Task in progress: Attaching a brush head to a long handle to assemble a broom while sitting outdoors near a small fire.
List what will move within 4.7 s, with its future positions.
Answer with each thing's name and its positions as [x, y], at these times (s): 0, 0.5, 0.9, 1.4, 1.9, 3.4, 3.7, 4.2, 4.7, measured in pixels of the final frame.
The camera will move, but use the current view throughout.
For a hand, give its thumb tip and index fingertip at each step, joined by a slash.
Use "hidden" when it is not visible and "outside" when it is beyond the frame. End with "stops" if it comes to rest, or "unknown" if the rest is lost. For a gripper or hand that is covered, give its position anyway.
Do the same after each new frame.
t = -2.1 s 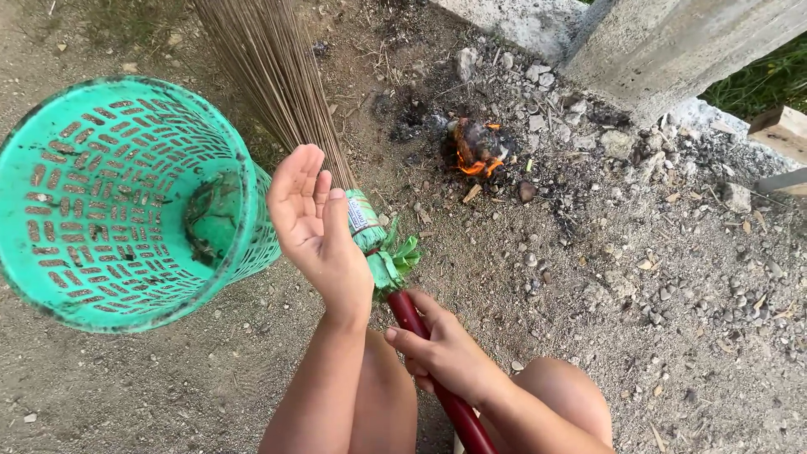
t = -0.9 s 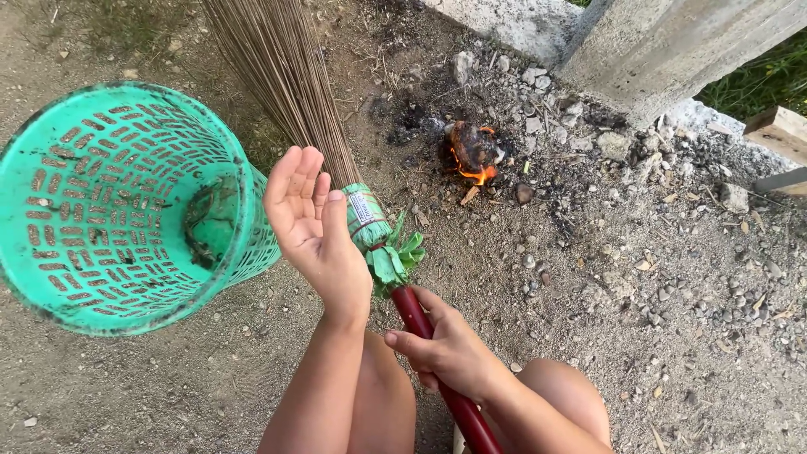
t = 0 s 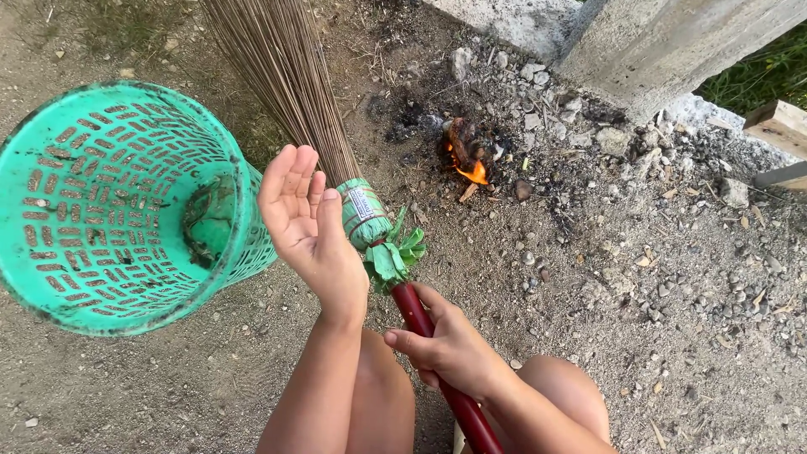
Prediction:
stick broom with red handle: [367, 219] [368, 218] [370, 212] [537, 149] [456, 179] [394, 180] [541, 138] [415, 179] [416, 187]
left hand: [330, 192]/[287, 155] [329, 192]/[286, 152] [329, 193]/[286, 153] [333, 194]/[301, 160] [341, 190]/[308, 156] [384, 166]/[383, 133] [383, 163]/[370, 126] [374, 167]/[347, 121] [372, 172]/[341, 122]
right hand: [386, 337]/[392, 294] [387, 337]/[393, 296] [393, 331]/[401, 284] [547, 264]/[540, 228] [472, 291]/[469, 258] [422, 288]/[416, 256] [549, 244]/[535, 214] [436, 288]/[432, 253] [435, 294]/[433, 260]

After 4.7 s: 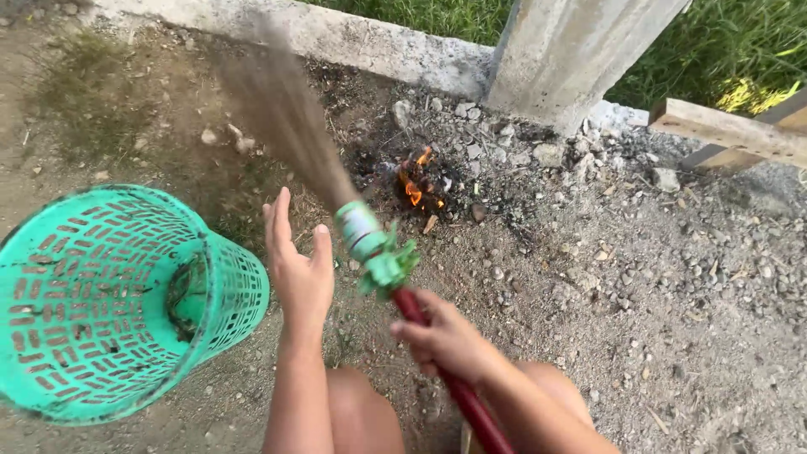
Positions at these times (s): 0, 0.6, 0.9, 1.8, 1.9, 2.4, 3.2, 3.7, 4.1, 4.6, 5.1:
stick broom with red handle: [364, 235] [423, 198] [316, 284] [398, 220] [344, 263] [335, 275] [303, 307] [305, 302] [311, 294] [317, 287] [320, 278]
right hand: [394, 329]/[394, 297] [442, 299]/[438, 266] [359, 374]/[359, 338] [421, 318]/[416, 288] [378, 355]/[378, 321] [363, 366]/[364, 340] [341, 401]/[343, 370] [343, 394]/[345, 360] [344, 388]/[347, 358] [347, 381]/[350, 357] [355, 376]/[357, 343]

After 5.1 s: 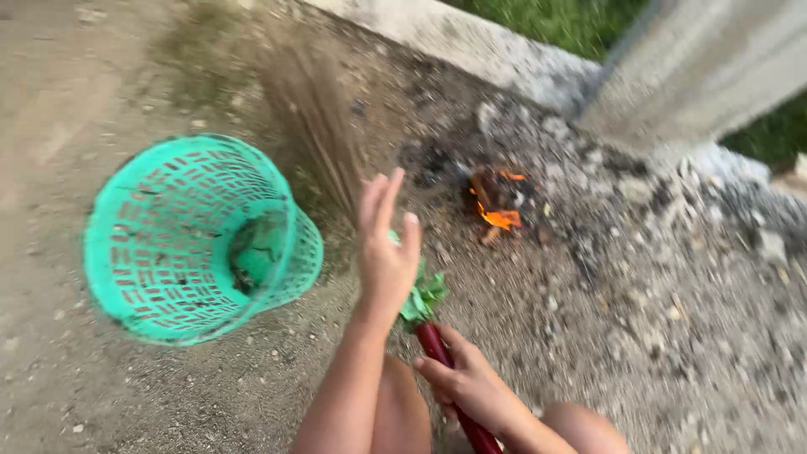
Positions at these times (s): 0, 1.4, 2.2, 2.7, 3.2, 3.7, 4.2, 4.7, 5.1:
stick broom with red handle: [395, 259] [407, 257] [407, 248] [419, 239] [408, 247] stops
left hand: [410, 213]/[397, 172] [425, 219]/[424, 186] [421, 219]/[420, 184] stops
right hand: [414, 361]/[416, 330] [414, 361]/[422, 328] [416, 361]/[425, 322] [427, 349]/[436, 311] [415, 360]/[425, 320] stops

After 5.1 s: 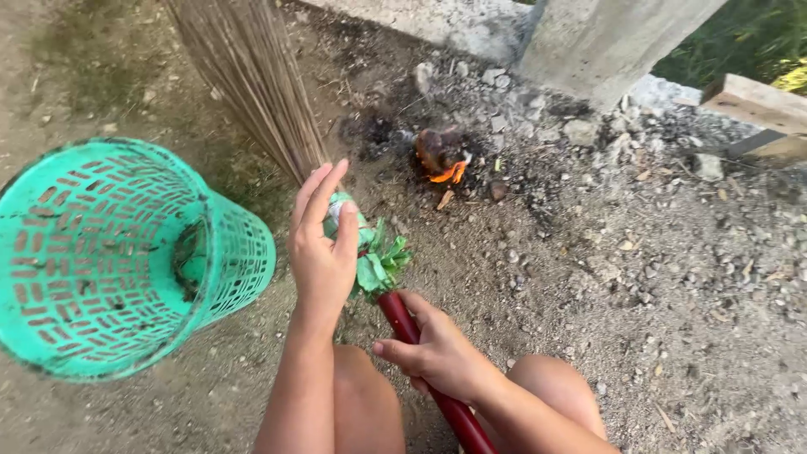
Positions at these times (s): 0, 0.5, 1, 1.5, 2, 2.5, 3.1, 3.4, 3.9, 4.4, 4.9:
stick broom with red handle: [349, 230] [352, 228] [356, 227] [354, 227] [352, 233] [365, 215] [322, 257] [370, 218] [445, 181] [355, 237] [464, 166]
left hand: [351, 204]/[344, 166] [352, 203]/[345, 167] [355, 203]/[349, 168] [354, 202]/[347, 166] [352, 202]/[344, 165] [327, 199]/[321, 164] [315, 201]/[312, 166] [311, 204]/[308, 168] [326, 206]/[322, 172] stops
right hand: [374, 347]/[382, 302] [374, 346]/[385, 295] [377, 345]/[385, 296] [375, 345]/[386, 295] [371, 353]/[382, 303] [386, 333]/[396, 289] [352, 379]/[359, 328] [398, 327]/[402, 287] [461, 293]/[464, 252] [382, 346]/[390, 300] [481, 277]/[480, 242]

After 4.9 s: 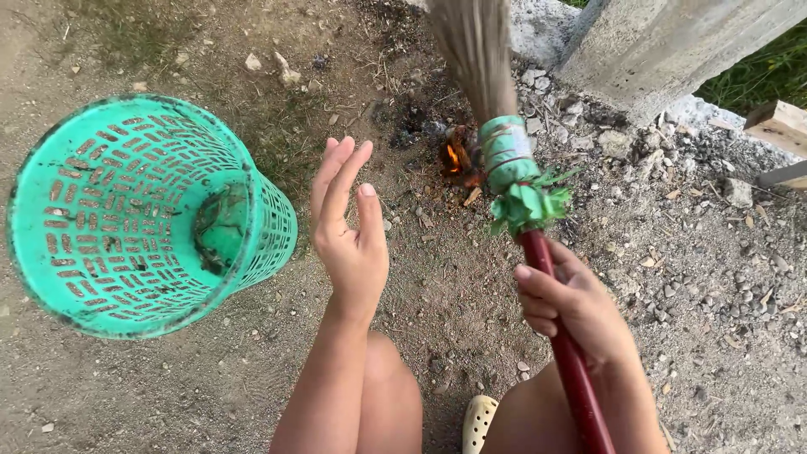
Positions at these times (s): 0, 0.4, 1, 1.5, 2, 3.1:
stick broom with red handle: [509, 159] [354, 244] [473, 171] [375, 224] [378, 221] [382, 214]
right hand: [517, 274]/[514, 238] [384, 353]/[389, 306] [479, 282]/[481, 246] [394, 337]/[402, 292] [396, 336]/[402, 293] [401, 332]/[405, 292]

